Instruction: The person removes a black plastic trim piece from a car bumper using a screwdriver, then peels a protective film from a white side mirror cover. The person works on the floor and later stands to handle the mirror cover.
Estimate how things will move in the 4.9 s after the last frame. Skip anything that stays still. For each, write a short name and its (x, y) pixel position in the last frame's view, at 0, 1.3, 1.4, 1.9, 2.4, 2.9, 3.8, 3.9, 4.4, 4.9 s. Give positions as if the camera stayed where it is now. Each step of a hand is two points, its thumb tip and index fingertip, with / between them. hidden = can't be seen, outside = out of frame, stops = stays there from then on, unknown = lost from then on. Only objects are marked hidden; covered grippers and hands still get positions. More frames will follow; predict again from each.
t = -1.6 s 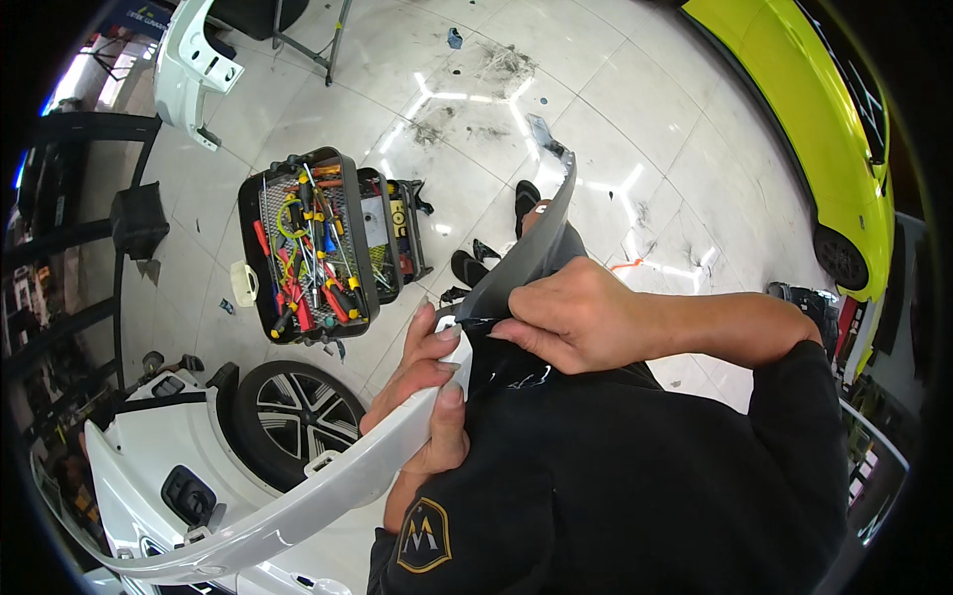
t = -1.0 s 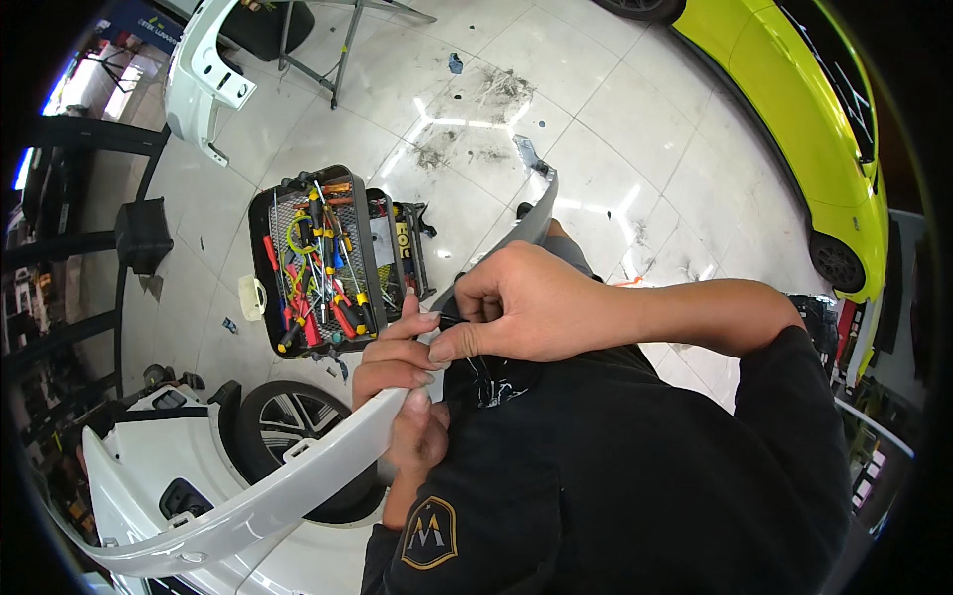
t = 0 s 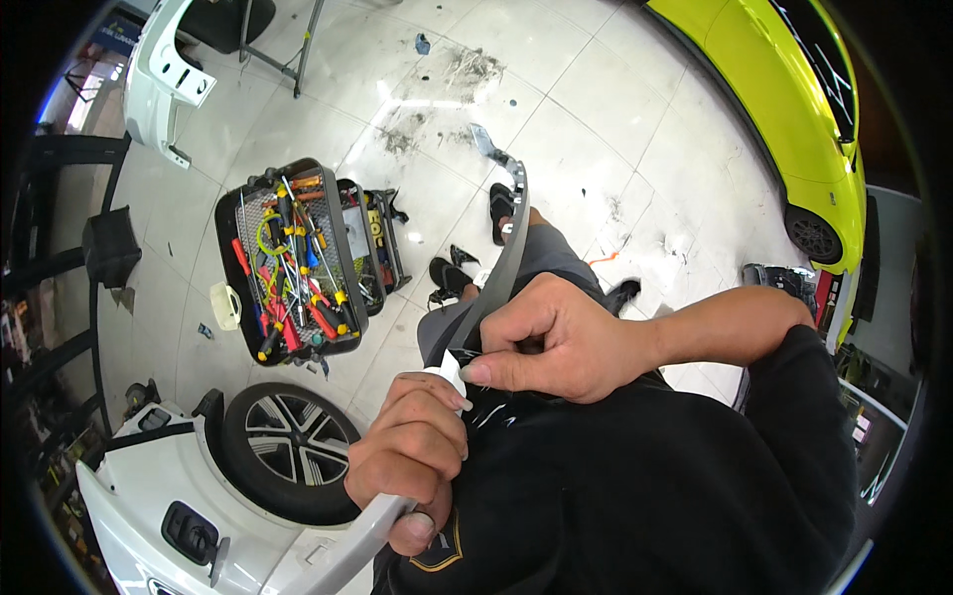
long curved white and gray car trim panel: (445, 372) (495, 244) (502, 269) (438, 158) hidden outside hidden hidden hidden outside
black vinyl wrap film: (488, 405) (550, 252) (546, 265) (536, 185) (597, 21) (588, 15) outside outside outside (594, 6)
left hand: (443, 533)/(431, 492) (315, 40)/(456, 78) (307, 43)/(468, 86) outside unknown
right hand: (478, 376)/(532, 371) (555, 284)/(595, 336) (556, 312)/(596, 338) (545, 196)/(531, 273) (529, 73)/(527, 145) (587, 74)/(588, 126) outside/(543, 31) outside/(532, 34) (555, 50)/(583, 82) (606, 108)/(575, 127)

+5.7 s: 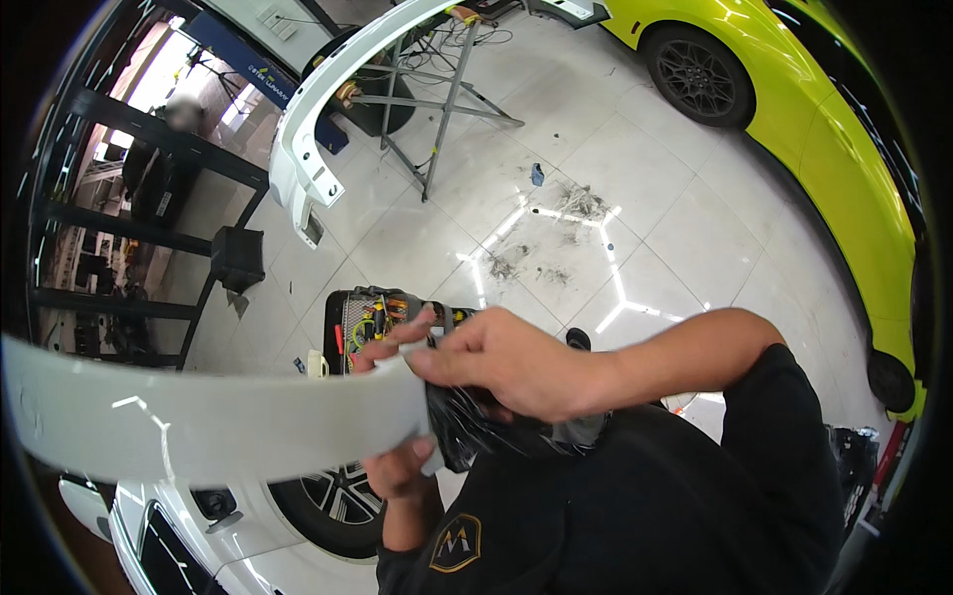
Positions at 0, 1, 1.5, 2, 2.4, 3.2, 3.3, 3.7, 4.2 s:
long curved white and gray car trim panel: (380, 409) (505, 397) (420, 364) (424, 375) (391, 371) (376, 318) (410, 298) (410, 343) (443, 340)
black vinyl wrap film: (484, 428) (588, 417) (544, 428) (462, 412) (460, 388) (415, 366) (427, 377) (437, 398) (512, 366)
left hand: (432, 445)/(394, 341) (533, 406)/(495, 355) (474, 470)/(450, 385) (414, 414)/(374, 382) (369, 403)/(332, 376) (356, 346)/(359, 265) (369, 360)/(371, 276) (417, 399)/(362, 359) (450, 376)/(380, 345)
right hand: (411, 357)/(467, 407) (521, 366)/(571, 392) (436, 378)/(470, 396) (458, 385)/(499, 376) (479, 377)/(524, 355) (393, 326)/(410, 337) (392, 351)/(402, 351) (432, 374)/(477, 355) (522, 356)/(563, 321)

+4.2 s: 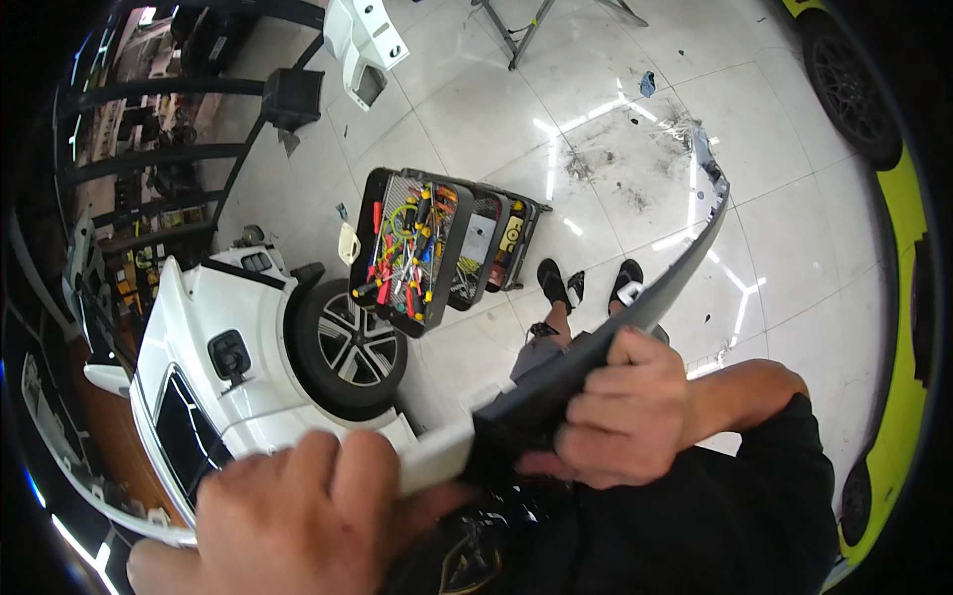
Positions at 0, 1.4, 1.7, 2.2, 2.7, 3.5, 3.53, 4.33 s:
long curved white and gray car trim panel: (435, 454) (377, 478) (398, 471) (390, 458) (280, 471) (389, 508) (393, 508) (435, 466)
black vinyl wrap film: (514, 469) (515, 457) (566, 428) (528, 438) (423, 507) (427, 514) (434, 514) (574, 459)
left hand: (433, 490)/(350, 479) (375, 513)/(301, 484) (376, 510)/(315, 476) (348, 498)/(294, 474) (360, 467)/(352, 418) (380, 530)/(337, 504) (382, 531)/(339, 503) (376, 477)/(361, 429)
right hand: (533, 451)/(597, 442) (536, 501)/(539, 484) (610, 465)/(614, 444) (581, 498)/(589, 451) (398, 458)/(388, 448) (451, 531)/(502, 522) (460, 528)/(513, 521) (636, 469)/(710, 481)

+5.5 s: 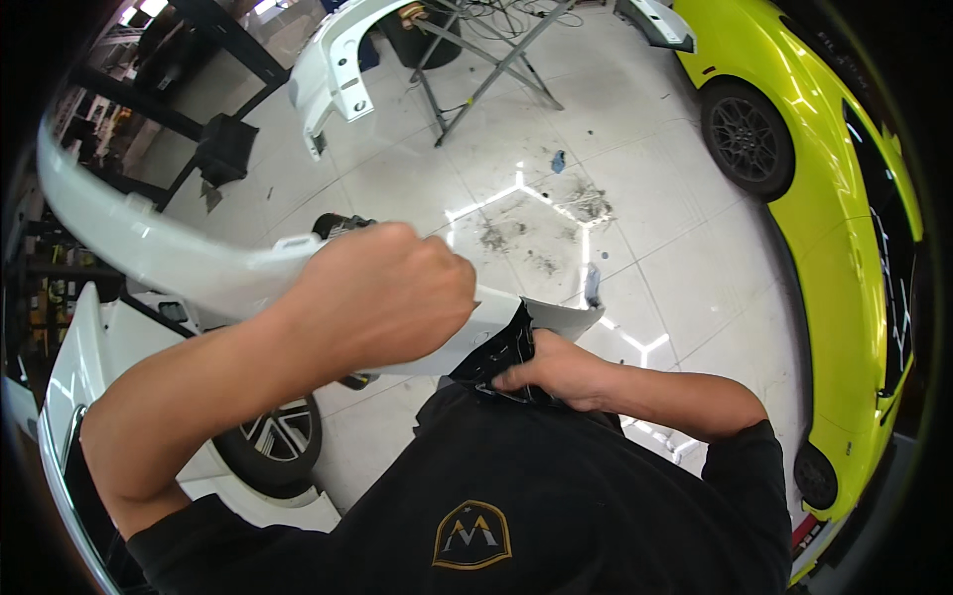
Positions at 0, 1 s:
long curved white and gray car trim panel: (476, 324) (505, 306)
black vinyl wrap film: (499, 360) (578, 356)
left hand: (452, 303)/(422, 274) (435, 383)/(476, 276)
right hand: (494, 370)/(487, 358) (456, 383)/(473, 390)

